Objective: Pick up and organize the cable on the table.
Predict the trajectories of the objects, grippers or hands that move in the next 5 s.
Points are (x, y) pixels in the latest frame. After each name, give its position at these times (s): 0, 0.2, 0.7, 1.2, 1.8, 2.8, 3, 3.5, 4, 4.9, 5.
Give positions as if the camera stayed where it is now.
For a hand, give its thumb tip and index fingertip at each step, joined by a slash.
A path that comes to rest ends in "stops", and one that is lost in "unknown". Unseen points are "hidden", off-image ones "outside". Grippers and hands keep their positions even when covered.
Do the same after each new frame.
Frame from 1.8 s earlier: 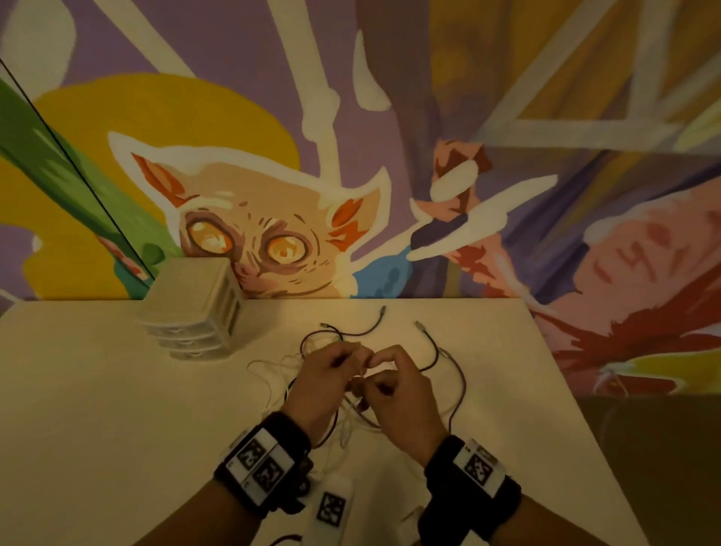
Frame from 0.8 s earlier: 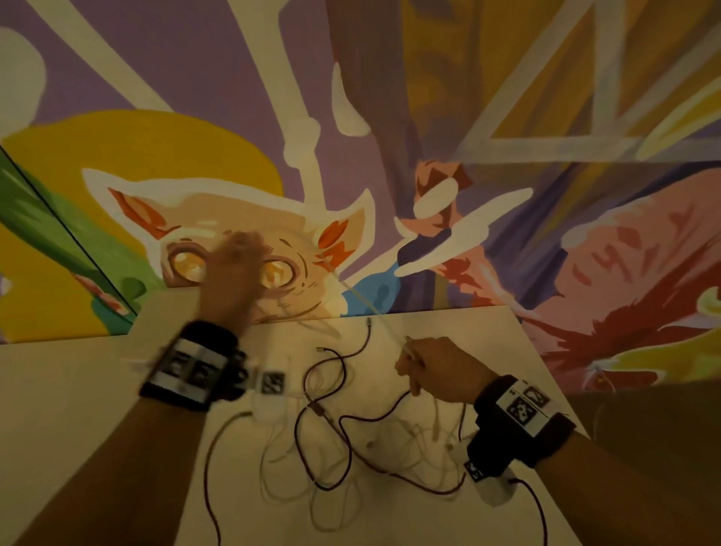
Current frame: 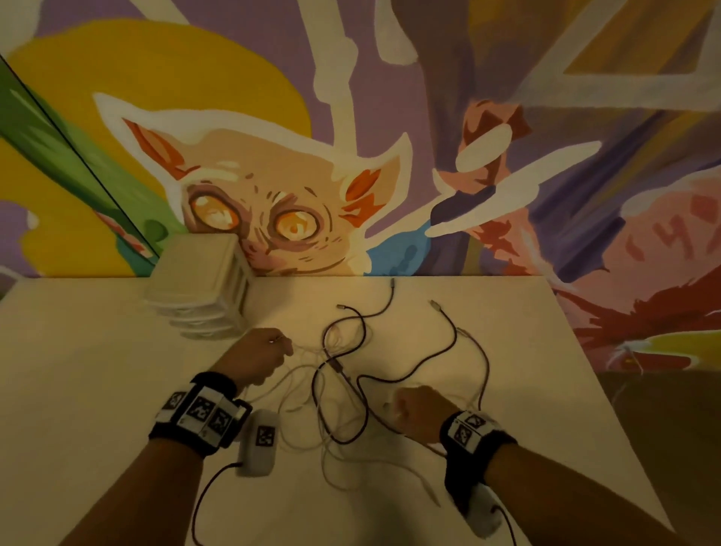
bunch of black and white cables: (355, 388) (352, 383) (364, 380) (370, 368) (361, 381) (361, 365) (366, 369) (366, 382) (367, 384) (394, 389) (395, 384)
left hand: (286, 344)/(288, 360) (307, 358)/(305, 372) (340, 281)/(346, 299) (387, 310)/(389, 333) (310, 281)/(335, 290) (163, 144)/(176, 202) (168, 177)/(185, 225) (300, 319)/(309, 332) (329, 340)/(333, 348) (414, 326)/(420, 319) (402, 310)/(392, 316)
right hand: (394, 422)/(398, 421) (354, 395)/(358, 397) (376, 406)/(364, 405) (372, 276)/(361, 289) (358, 345)/(353, 339) (421, 358)/(426, 372) (430, 287)/(426, 287) (386, 421)/(385, 401) (410, 408)/(404, 405) (425, 340)/(423, 342) (427, 338)/(430, 340)

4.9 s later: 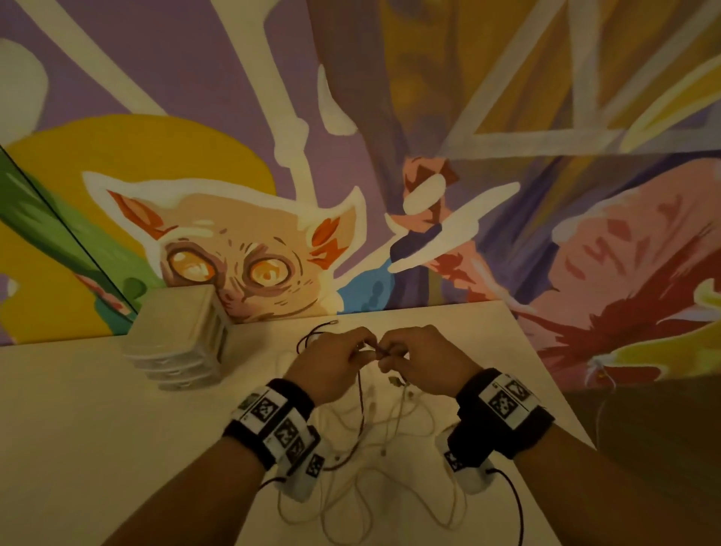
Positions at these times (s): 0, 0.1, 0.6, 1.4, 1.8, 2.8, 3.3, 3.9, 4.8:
bunch of black and white cables: (366, 417) (367, 412) (360, 406) (358, 409) (355, 402) (350, 383) (342, 374) (327, 392) (338, 416)
left hand: (372, 350)/(378, 343) (360, 336)/(352, 342) (283, 314)/(281, 321) (310, 314)/(318, 318) (319, 315)/(336, 305) (210, 213)/(227, 219) (213, 210)/(231, 220) (226, 264)/(230, 269) (286, 391)/(289, 389)
right hand: (382, 361)/(380, 363) (384, 360)/(387, 361) (402, 338)/(392, 343) (376, 307)/(382, 308) (347, 326)/(342, 323) (395, 184)/(385, 180) (399, 38)/(378, 62) (385, 261)/(359, 241) (439, 484)/(439, 486)

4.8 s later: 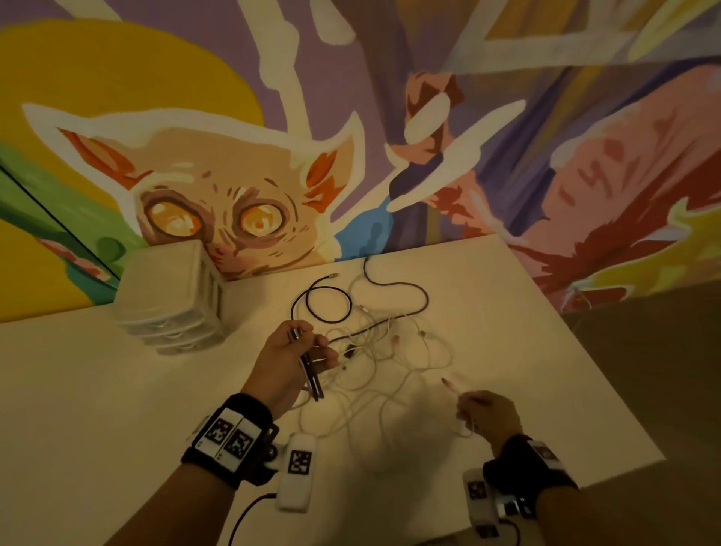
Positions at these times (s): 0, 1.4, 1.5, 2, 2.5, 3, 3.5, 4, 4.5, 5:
bunch of black and white cables: (360, 355) (447, 332) (439, 325) (401, 329) (394, 338) (402, 331) (395, 340) (399, 329) (432, 312) (394, 318)
left hand: (310, 334)/(314, 332) (434, 285)/(434, 287) (391, 245)/(395, 266) (222, 171)/(224, 189) (321, 319)/(327, 314) (331, 325)/(340, 317) (331, 335)/(340, 328) (367, 313)/(365, 314) (414, 212)/(405, 216) (215, 133)/(195, 112)
right hand: (460, 404)/(459, 406) (436, 240)/(434, 265) (443, 233)/(443, 250) (440, 225)/(444, 200) (452, 375)/(454, 378) (452, 384)/(444, 379) (445, 384)/(442, 375) (444, 332)/(431, 331) (428, 213)/(417, 205) (459, 291)/(462, 301)

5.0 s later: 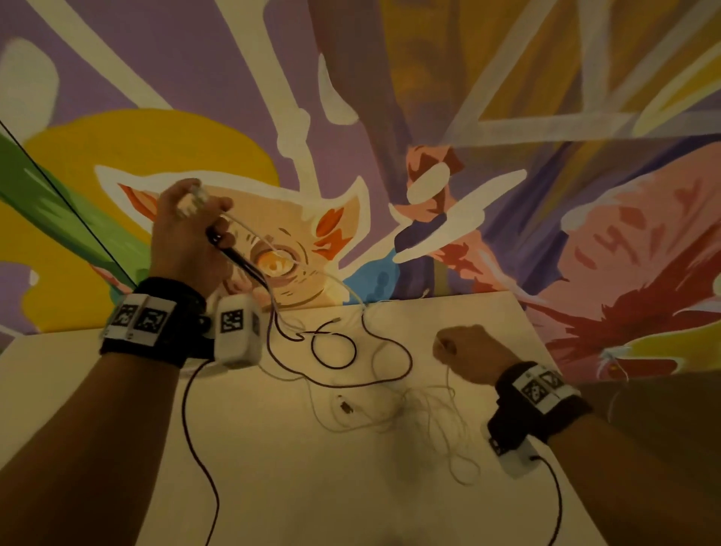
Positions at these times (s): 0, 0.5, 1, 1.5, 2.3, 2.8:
bunch of black and white cables: (360, 371) (371, 364) (384, 360) (352, 356) (369, 380) (346, 379)
left hand: (216, 202)/(201, 187) (265, 217)/(272, 207) (367, 223)/(361, 235) (158, 117)/(174, 156) (299, 337)/(300, 328) (272, 303)/(282, 304)
right hand: (438, 350)/(441, 361) (415, 275)/(410, 295) (386, 300)/(390, 312) (412, 379)/(410, 393) (434, 304)/(435, 299) (408, 420)/(409, 423)

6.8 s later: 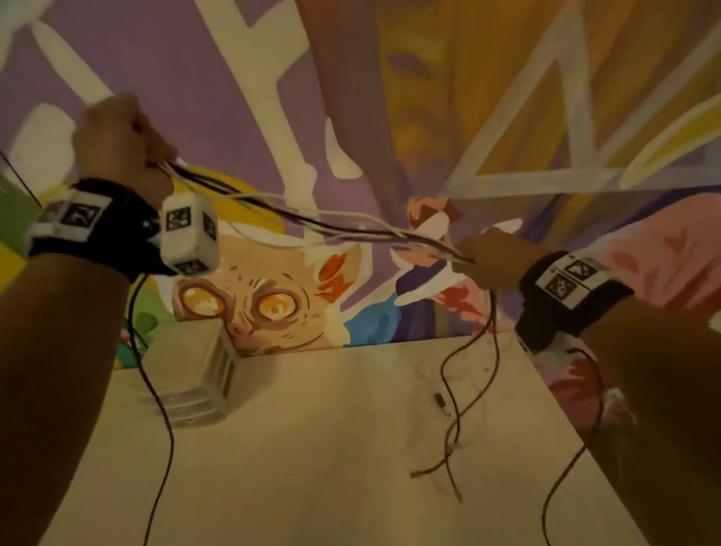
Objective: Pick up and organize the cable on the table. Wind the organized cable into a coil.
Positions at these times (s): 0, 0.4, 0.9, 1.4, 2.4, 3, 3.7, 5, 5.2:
bunch of black and white cables: (383, 234) (370, 393) (352, 369) (351, 371) (409, 378) (389, 287) (340, 330) (335, 299) (327, 310)
left hand: (140, 117)/(126, 147) (302, 260)/(299, 279) (328, 298)/(344, 305) (326, 313)/(351, 326) (325, 336)/(319, 307) (311, 284)/(335, 310) (325, 296)/(354, 291) (325, 272)/(357, 290) (337, 273)/(354, 274)
right hand: (451, 261)/(460, 263) (383, 383)/(379, 341) (340, 381)/(336, 390) (346, 384)/(343, 391) (363, 357)/(369, 375) (384, 297)/(389, 290) (314, 308)/(320, 284) (336, 291)/(339, 281) (328, 299)/(331, 279)

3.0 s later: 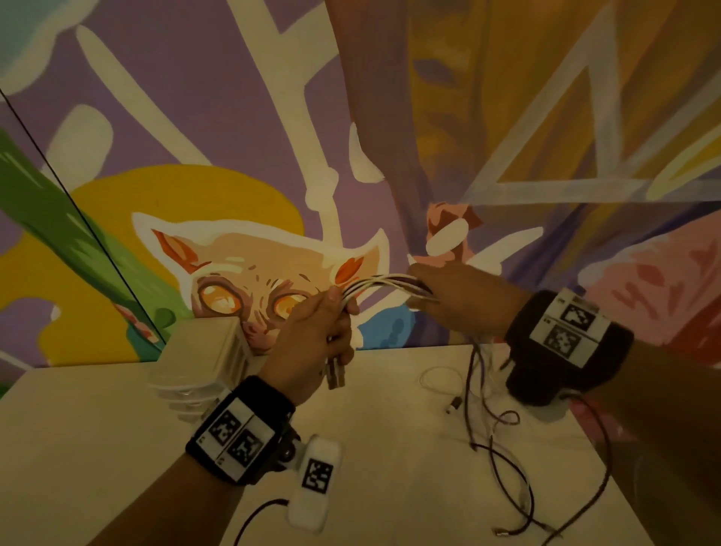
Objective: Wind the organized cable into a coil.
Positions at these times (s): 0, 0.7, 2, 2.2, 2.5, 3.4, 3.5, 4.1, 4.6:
bunch of black and white cables: (411, 293) (365, 334) (358, 303) (350, 313) (356, 308) (339, 344) (334, 348) (345, 322) (344, 339)
left hand: (335, 287)/(358, 314) (351, 299)/(379, 295) (352, 276)/(381, 295) (362, 277)/(378, 278) (360, 278)/(376, 276) (285, 284)/(296, 293) (301, 284)/(315, 298) (359, 331)/(364, 327) (358, 318)/(368, 309)
right hand: (406, 303)/(410, 295) (342, 311)/(346, 288) (360, 295)/(362, 285) (351, 303)/(354, 283) (376, 339)/(380, 334) (376, 358)/(366, 334) (371, 355)/(359, 332) (346, 293)/(339, 281) (370, 346)/(370, 338)

